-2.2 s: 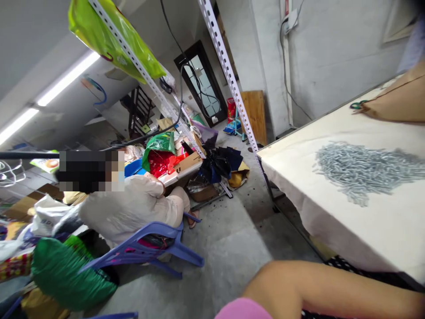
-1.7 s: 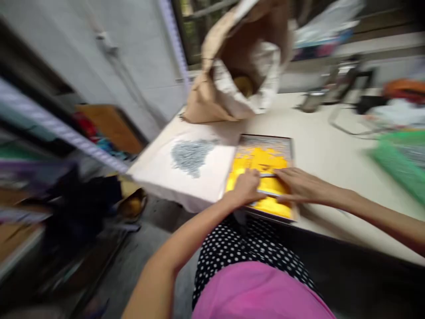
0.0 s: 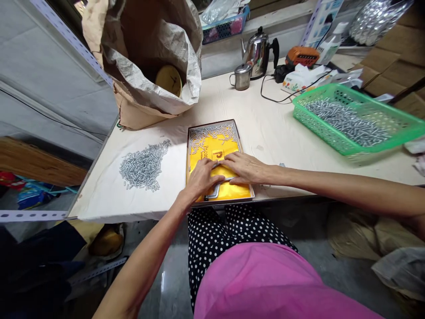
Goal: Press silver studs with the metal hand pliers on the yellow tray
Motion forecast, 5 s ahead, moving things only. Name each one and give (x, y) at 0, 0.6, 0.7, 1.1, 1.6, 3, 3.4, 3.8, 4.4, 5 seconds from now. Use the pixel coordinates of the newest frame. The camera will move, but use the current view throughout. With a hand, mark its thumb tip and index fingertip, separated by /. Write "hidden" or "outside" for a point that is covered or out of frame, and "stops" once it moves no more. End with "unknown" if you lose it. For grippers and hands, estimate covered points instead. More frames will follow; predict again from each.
metal hand pliers: (218, 177) (213, 177) (213, 177) (213, 177) (213, 177) (214, 179) (213, 179) (219, 177) (214, 177) (220, 128)
left hand: (222, 174)/(219, 165) (208, 188)/(202, 196) (209, 190)/(204, 197) (204, 186)/(202, 193) (206, 190)/(206, 195) (215, 191)/(204, 197) (209, 185)/(205, 179) (222, 181)/(219, 169) (211, 177)/(210, 166) (188, 167)/(189, 169)
right hand: (228, 181)/(222, 168) (226, 176)/(228, 179) (226, 177)/(229, 179) (227, 177)/(229, 181) (232, 179)/(229, 184) (225, 183)/(218, 163) (224, 182)/(217, 167) (223, 180)/(225, 171) (221, 184)/(219, 173) (232, 134)/(233, 140)

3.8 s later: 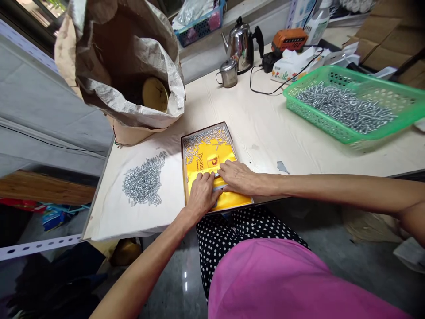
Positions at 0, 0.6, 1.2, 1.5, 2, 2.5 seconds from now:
metal hand pliers: (217, 184) (212, 185) (209, 137) (208, 157) (212, 180) (211, 176)
left hand: (220, 189)/(216, 176) (209, 186)/(207, 175) (185, 179)/(187, 180) (185, 183)/(187, 183) (200, 190)/(200, 191) (192, 194)/(195, 197)
right hand: (221, 187)/(222, 177) (220, 192)/(217, 181) (221, 142)/(224, 146) (223, 161)/(223, 160) (225, 182)/(224, 177) (205, 193)/(208, 194)

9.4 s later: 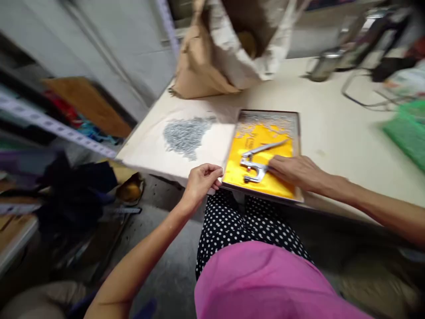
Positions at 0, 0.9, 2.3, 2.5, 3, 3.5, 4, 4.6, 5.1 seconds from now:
metal hand pliers: (259, 164) (264, 161) (273, 162) (273, 161) (261, 164) stops
left hand: (226, 170)/(222, 172) (257, 172)/(253, 175) (274, 168)/(276, 159) (273, 167)/(276, 165) (250, 172)/(244, 176) (248, 136)/(244, 139) (204, 135)/(201, 139) (217, 132)/(216, 135) (239, 170)/(242, 176)
right hand: (274, 170)/(277, 172) (279, 167)/(272, 170) (276, 165)/(277, 159) (276, 165)/(277, 163) (272, 170)/(271, 168) (273, 171)/(272, 174) (271, 170)/(272, 174) stops

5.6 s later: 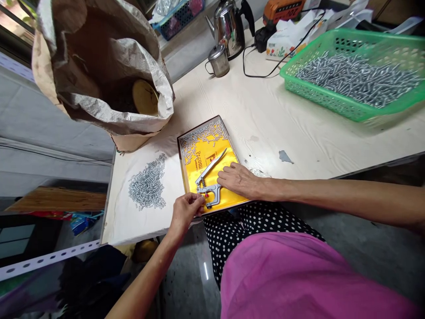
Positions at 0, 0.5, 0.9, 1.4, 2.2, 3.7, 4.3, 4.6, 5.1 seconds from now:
metal hand pliers: (210, 183) (210, 184) (211, 183) (212, 185) (210, 184) (218, 182) (216, 182) (208, 184) (205, 165)
left hand: (208, 195)/(204, 201) (211, 197)/(207, 205) (211, 195)/(207, 203) (217, 207)/(220, 203) (209, 198)/(207, 206) (223, 188)/(217, 170) (215, 183)/(211, 171) (169, 187)/(173, 187) (168, 190)/(171, 193)
right hand: (223, 182)/(224, 186) (223, 183)/(223, 186) (225, 184)/(221, 187) (214, 163)/(214, 167) (229, 185)/(223, 186) (228, 187)/(224, 171) (227, 184)/(223, 176) (220, 183)/(222, 185) (217, 165)/(224, 165)

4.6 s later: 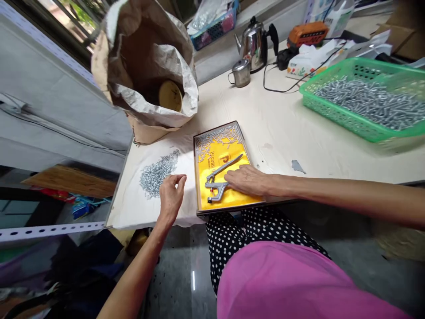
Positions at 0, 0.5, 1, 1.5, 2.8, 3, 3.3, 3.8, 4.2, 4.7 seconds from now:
metal hand pliers: (218, 181) (220, 161) (230, 172) (219, 179) stops
left hand: (182, 177)/(185, 178) (178, 181)/(180, 185) (204, 178)/(203, 178) (173, 167)/(176, 169) (208, 194)/(209, 200) (211, 191)/(210, 196) (217, 186)/(212, 196) (217, 188)/(213, 196) (216, 192)/(213, 199) (215, 193)/(212, 201)
right hand: (230, 181)/(231, 184) (231, 162)/(237, 164) (244, 179)/(249, 181) (231, 184)/(236, 189) (234, 184)/(230, 186) (233, 182)/(231, 187) (232, 182)/(231, 187) (234, 182)/(232, 187) (231, 183)/(228, 181) (228, 186)/(226, 168)

